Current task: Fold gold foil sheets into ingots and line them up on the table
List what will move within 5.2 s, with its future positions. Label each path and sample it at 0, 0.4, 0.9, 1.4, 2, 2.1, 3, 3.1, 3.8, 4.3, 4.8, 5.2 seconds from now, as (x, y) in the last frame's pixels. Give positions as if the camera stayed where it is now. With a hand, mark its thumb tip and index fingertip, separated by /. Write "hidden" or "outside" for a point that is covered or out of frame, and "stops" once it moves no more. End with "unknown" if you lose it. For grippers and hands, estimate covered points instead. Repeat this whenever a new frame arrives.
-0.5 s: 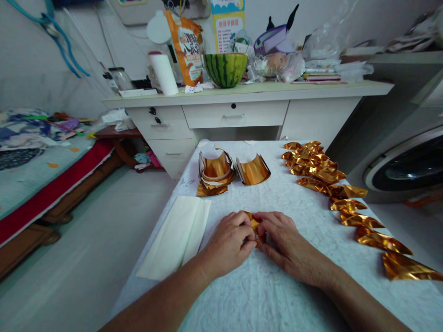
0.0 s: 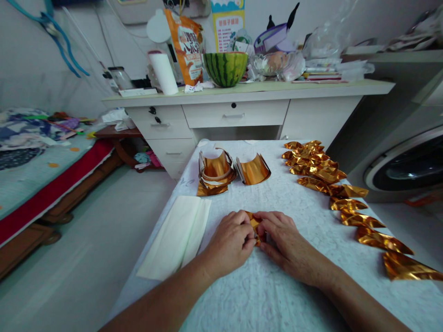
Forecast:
left hand: (250, 239)/(253, 245) (250, 238)/(253, 244) (249, 239)/(251, 241) (248, 239)/(252, 241) (245, 240)/(254, 240) (246, 240)/(255, 241) (245, 245)/(258, 241) (244, 249)/(257, 243) (252, 243)/(256, 242) stops
right hand: (264, 245)/(260, 242) (265, 243)/(257, 240) (261, 240)/(257, 239) (261, 240)/(255, 236) (256, 240)/(253, 234) (257, 240)/(254, 235) (272, 254)/(256, 240) (274, 256)/(258, 242) (266, 241)/(258, 242) stops

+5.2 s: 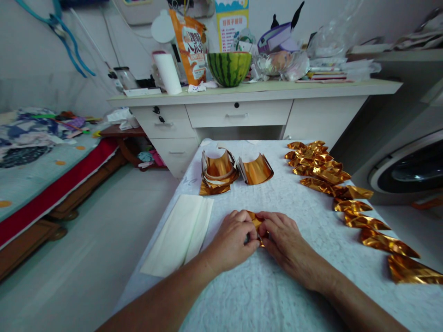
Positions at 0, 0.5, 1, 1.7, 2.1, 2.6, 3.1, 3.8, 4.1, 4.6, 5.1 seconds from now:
left hand: (255, 241)/(255, 243) (255, 240)/(255, 243) (257, 238)/(256, 242) (252, 236)/(256, 238) (252, 236)/(257, 240) (249, 239)/(257, 240) (248, 239)/(257, 240) (245, 219)/(250, 222) (247, 225)/(250, 227) (250, 230)/(256, 233) (251, 231)/(257, 235)
right hand: (268, 238)/(261, 241) (267, 240)/(259, 239) (266, 235)/(260, 239) (268, 242)/(256, 236) (263, 237)/(256, 236) (263, 238)/(256, 237) (272, 252)/(258, 239) (279, 242)/(263, 237) (279, 236)/(271, 229) (282, 248)/(273, 248) (275, 245)/(269, 247)

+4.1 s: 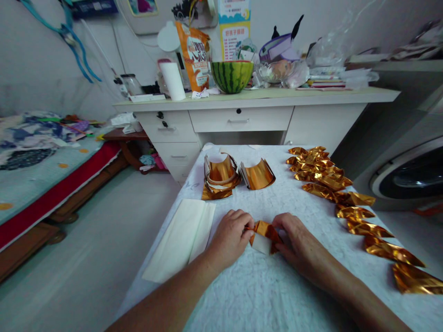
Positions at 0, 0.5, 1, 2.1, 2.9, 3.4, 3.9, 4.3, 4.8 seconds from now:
left hand: (250, 231)/(253, 233) (253, 236)/(258, 239) (253, 237)/(259, 241) (257, 242)/(259, 246) (260, 244)/(261, 250) (258, 239)/(254, 245) (254, 237)/(248, 239) (253, 237)/(248, 240) (257, 241)/(266, 245)
right hand: (281, 242)/(273, 235) (285, 255)/(276, 255) (278, 251)/(272, 254) (284, 244)/(279, 250) (279, 243)/(277, 252) (279, 238)/(280, 247) (277, 235)/(281, 245) (275, 234)/(281, 244) (273, 234)/(281, 241)

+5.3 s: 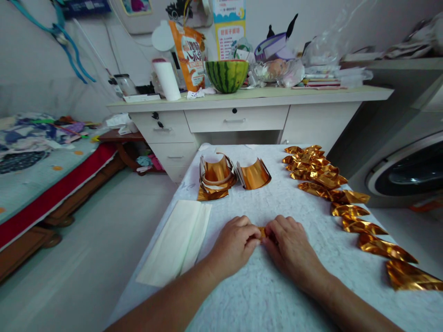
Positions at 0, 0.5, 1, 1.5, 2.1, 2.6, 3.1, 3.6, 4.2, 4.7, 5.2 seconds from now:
left hand: (258, 239)/(260, 244) (254, 238)/(260, 241) (253, 239)/(260, 241) (254, 244)/(259, 241) (253, 239)/(257, 237) (249, 237)/(256, 236) (252, 232)/(258, 233) (251, 231)/(258, 236) (249, 231)/(258, 232) (250, 234)/(257, 229) (249, 254)/(263, 232)
right hand: (265, 236)/(267, 238) (268, 235)/(269, 229) (277, 235)/(272, 219) (283, 232)/(274, 222) (270, 239)/(266, 238) (278, 234)/(273, 236) (276, 235)/(271, 235) (277, 233)/(271, 239) (276, 242)/(268, 227) (282, 238)/(271, 240) (286, 237)/(279, 240)

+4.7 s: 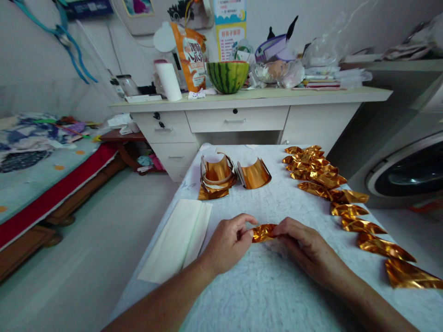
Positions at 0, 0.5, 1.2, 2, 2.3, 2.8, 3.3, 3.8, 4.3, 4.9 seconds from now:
gold foil ingot: (264, 233) (266, 236) (274, 241) (273, 243) (273, 243) (273, 246) (273, 251) (272, 249) (270, 233) (272, 236)
left hand: (251, 233)/(258, 228) (249, 252)/(263, 230) (262, 241)/(260, 237) (263, 246)/(260, 239) (264, 249)/(259, 242) (262, 249)/(258, 243) (265, 255)/(260, 249) (265, 253)/(260, 248) (254, 242)/(262, 246) (263, 259)/(270, 240)
right hand: (282, 237)/(271, 238) (286, 235)/(279, 238) (290, 242)/(286, 247) (289, 247)/(287, 250) (287, 248)/(286, 250) (288, 247)/(285, 248) (286, 249)/(292, 257) (286, 248)/(289, 252) (286, 229)/(279, 225) (278, 228)/(282, 234)

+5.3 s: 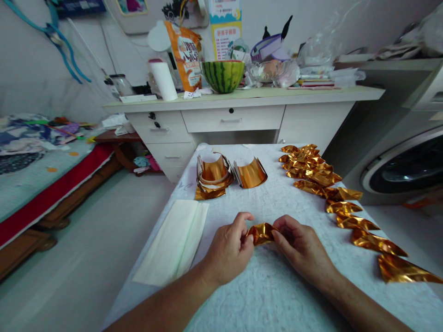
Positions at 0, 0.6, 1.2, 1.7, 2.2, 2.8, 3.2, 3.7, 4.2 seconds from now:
gold foil ingot: (261, 233) (262, 232) (309, 209) (345, 196) (350, 184) (327, 170) (322, 172) stops
left hand: (249, 238)/(256, 222) (251, 235)/(258, 223) (258, 242)/(260, 222) (255, 245)/(262, 227) (253, 245)/(262, 228) (253, 245)/(262, 232) (252, 246)/(262, 234) (253, 245)/(263, 240) (250, 241)/(259, 240)
right hand: (271, 232)/(272, 236) (273, 233)/(275, 239) (324, 207)/(321, 205) (366, 198)/(362, 197) (371, 187)/(367, 184) (343, 165)/(340, 167) (344, 169)/(342, 172) (281, 196)/(277, 200) (266, 179)/(267, 173)

